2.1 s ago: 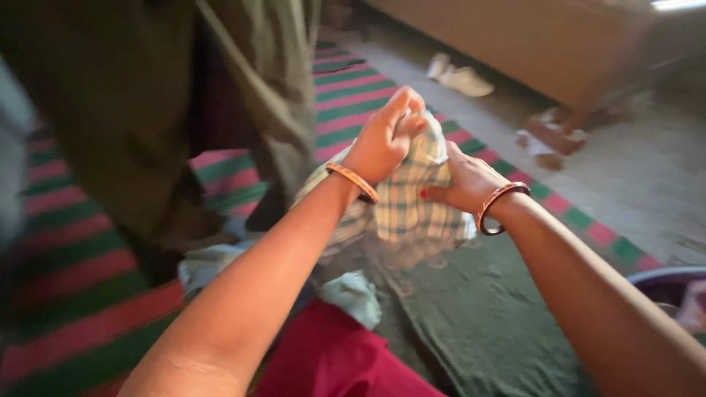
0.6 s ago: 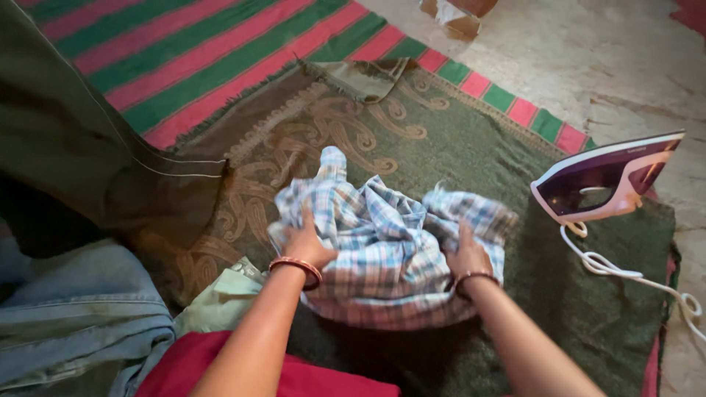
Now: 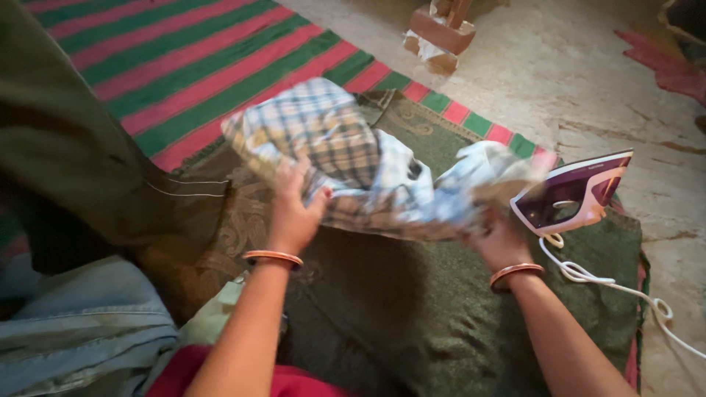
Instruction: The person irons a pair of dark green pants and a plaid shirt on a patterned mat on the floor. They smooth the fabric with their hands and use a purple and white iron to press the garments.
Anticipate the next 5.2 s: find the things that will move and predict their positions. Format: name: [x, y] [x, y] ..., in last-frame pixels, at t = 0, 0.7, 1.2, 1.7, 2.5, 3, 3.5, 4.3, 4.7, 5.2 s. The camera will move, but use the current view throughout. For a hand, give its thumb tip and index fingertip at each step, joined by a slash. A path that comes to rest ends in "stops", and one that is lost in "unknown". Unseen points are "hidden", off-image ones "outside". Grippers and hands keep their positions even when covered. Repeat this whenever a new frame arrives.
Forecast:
blue plaid shirt: [370, 176] [346, 184] [341, 190] [377, 240] [363, 203] outside [377, 35] [333, 162] [326, 160] [324, 149]
left hand: [329, 188]/[304, 154] [363, 227]/[358, 209] [417, 255]/[418, 232] [414, 208]/[406, 199] [336, 174]/[359, 177] outside [349, 8]/outside [341, 255]/[352, 229] [348, 245]/[349, 221] [359, 238]/[358, 224]
right hand: [461, 232]/[479, 210] [439, 260]/[442, 236] [474, 248]/[468, 229] [526, 236]/[511, 227] [494, 221]/[488, 225] outside [572, 13]/[551, 18] [447, 218]/[469, 209] [434, 211]/[457, 199] [472, 154]/[486, 130]

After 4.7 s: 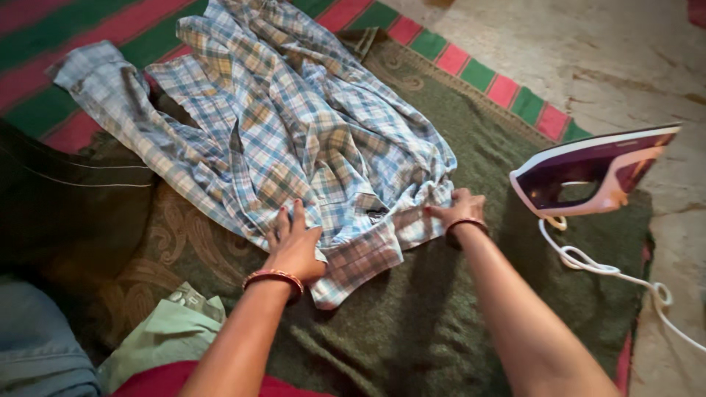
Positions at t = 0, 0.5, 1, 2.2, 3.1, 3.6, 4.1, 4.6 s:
blue plaid shirt: [292, 149] [287, 136] [299, 141] [305, 148] [310, 135] [308, 139] [314, 142] [321, 141]
left hand: [316, 267]/[319, 233] [329, 260]/[329, 240] [356, 271]/[367, 243] [361, 211]/[366, 201] [390, 164]/[382, 132] [388, 119]/[392, 110] [423, 176]/[431, 152] [425, 184]/[423, 157]
right hand: [428, 210]/[456, 196] [479, 142]/[500, 111] [437, 175]/[472, 156] [428, 190]/[449, 172] [437, 190]/[454, 174] [439, 188]/[454, 173] [451, 183]/[477, 168] [471, 177]/[478, 170]

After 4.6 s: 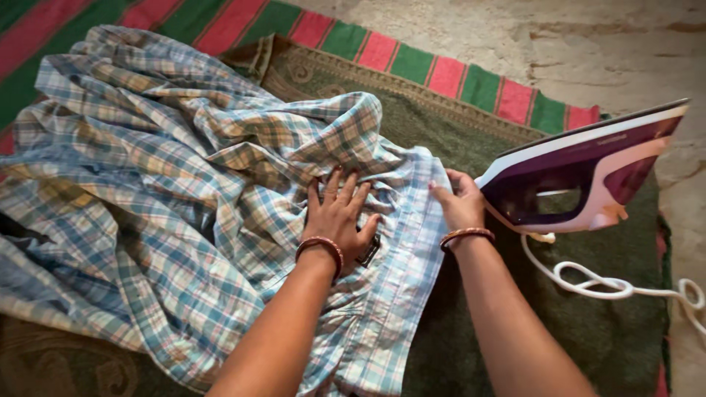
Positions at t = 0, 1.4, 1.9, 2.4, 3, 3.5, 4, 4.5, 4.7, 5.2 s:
blue plaid shirt: [226, 198] [213, 213] [236, 222] [259, 236] [248, 240] [216, 232] [190, 255] [207, 225] [213, 219] [220, 213]
purple and white iron: [579, 176] [579, 176] [643, 187] outside [566, 289] [542, 330] outside outside outside outside
left hand: [376, 218]/[365, 181] [381, 290]/[361, 245] [400, 378]/[382, 263] [399, 384]/[390, 270] [407, 382]/[396, 269] [401, 366]/[388, 288] outside/[370, 387] [380, 395]/[379, 359] [374, 396]/[393, 360] outside/[380, 352]
right hand: [432, 187]/[440, 175] [413, 264]/[420, 227] [560, 206]/[586, 199] [615, 208]/[628, 195] [486, 209]/[514, 195] [468, 232]/[493, 212] [458, 314]/[484, 281] [469, 297]/[491, 271] [450, 338]/[467, 310] [462, 258]/[498, 250]

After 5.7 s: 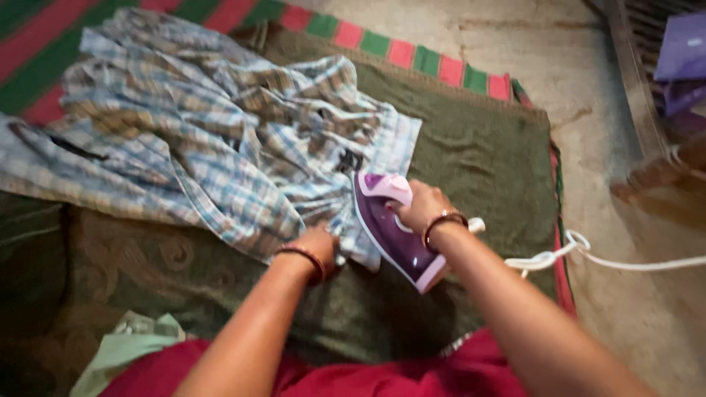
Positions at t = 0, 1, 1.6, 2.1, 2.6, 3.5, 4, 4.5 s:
blue plaid shirt: [221, 135] [220, 134] [219, 141] [210, 142] [206, 136] [219, 136] stops
purple and white iron: [397, 226] [407, 239] [415, 184] [411, 157] [395, 209] [409, 160] [405, 168] [394, 225]
left hand: [334, 265]/[335, 252] [318, 268]/[318, 248] [328, 216]/[324, 199] [309, 236]/[303, 214] [321, 239]/[316, 217] [318, 204]/[319, 194] [315, 202]/[316, 191] [314, 237]/[309, 209]
right hand: [386, 207]/[405, 194] [410, 221]/[423, 209] [403, 153]/[433, 157] [403, 122]/[424, 131] [387, 171]/[411, 184] [403, 122]/[423, 128] [399, 128]/[415, 145] [381, 200]/[396, 191]

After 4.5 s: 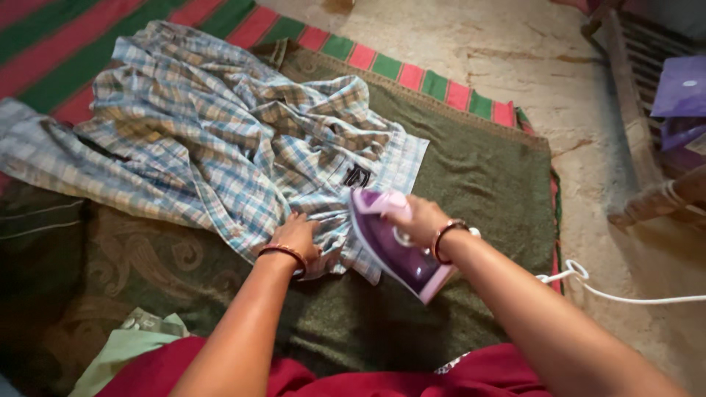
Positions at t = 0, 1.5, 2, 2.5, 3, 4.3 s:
blue plaid shirt: [232, 149] [239, 141] [232, 148] [235, 143] [242, 137] [232, 146]
purple and white iron: [397, 240] [422, 205] [408, 166] [408, 181] [414, 155] [412, 166]
left hand: [319, 249]/[316, 222] [331, 220]/[327, 203] [307, 218]/[305, 204] [316, 218]/[305, 188] [319, 212]/[306, 187] [313, 214]/[302, 192]
right hand: [386, 216]/[400, 208] [411, 181]/[434, 177] [403, 141]/[422, 148] [403, 157]/[421, 166] [409, 132]/[429, 139] [406, 141]/[427, 148]

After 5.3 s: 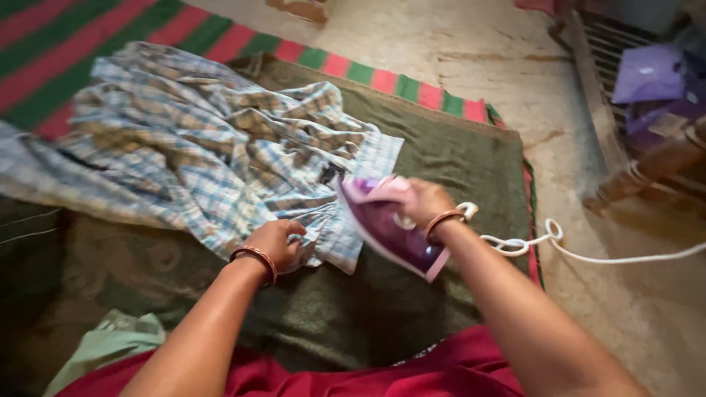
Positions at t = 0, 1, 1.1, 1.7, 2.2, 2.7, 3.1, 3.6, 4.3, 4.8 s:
blue plaid shirt: [215, 149] [219, 139] [211, 141] [143, 157] [171, 38] outside hidden [268, 213] [254, 220] [221, 237]
purple and white iron: [392, 223] [484, 206] [485, 202] [546, 262] stops
left hand: [299, 243]/[300, 231] [330, 218]/[324, 216] [331, 209]/[325, 206] [316, 121]/[319, 112] outside unknown
right hand: [396, 204]/[406, 191] [487, 217]/[502, 228] [456, 238]/[482, 240] [370, 163]/[376, 158] [364, 32]/[363, 42] unknown

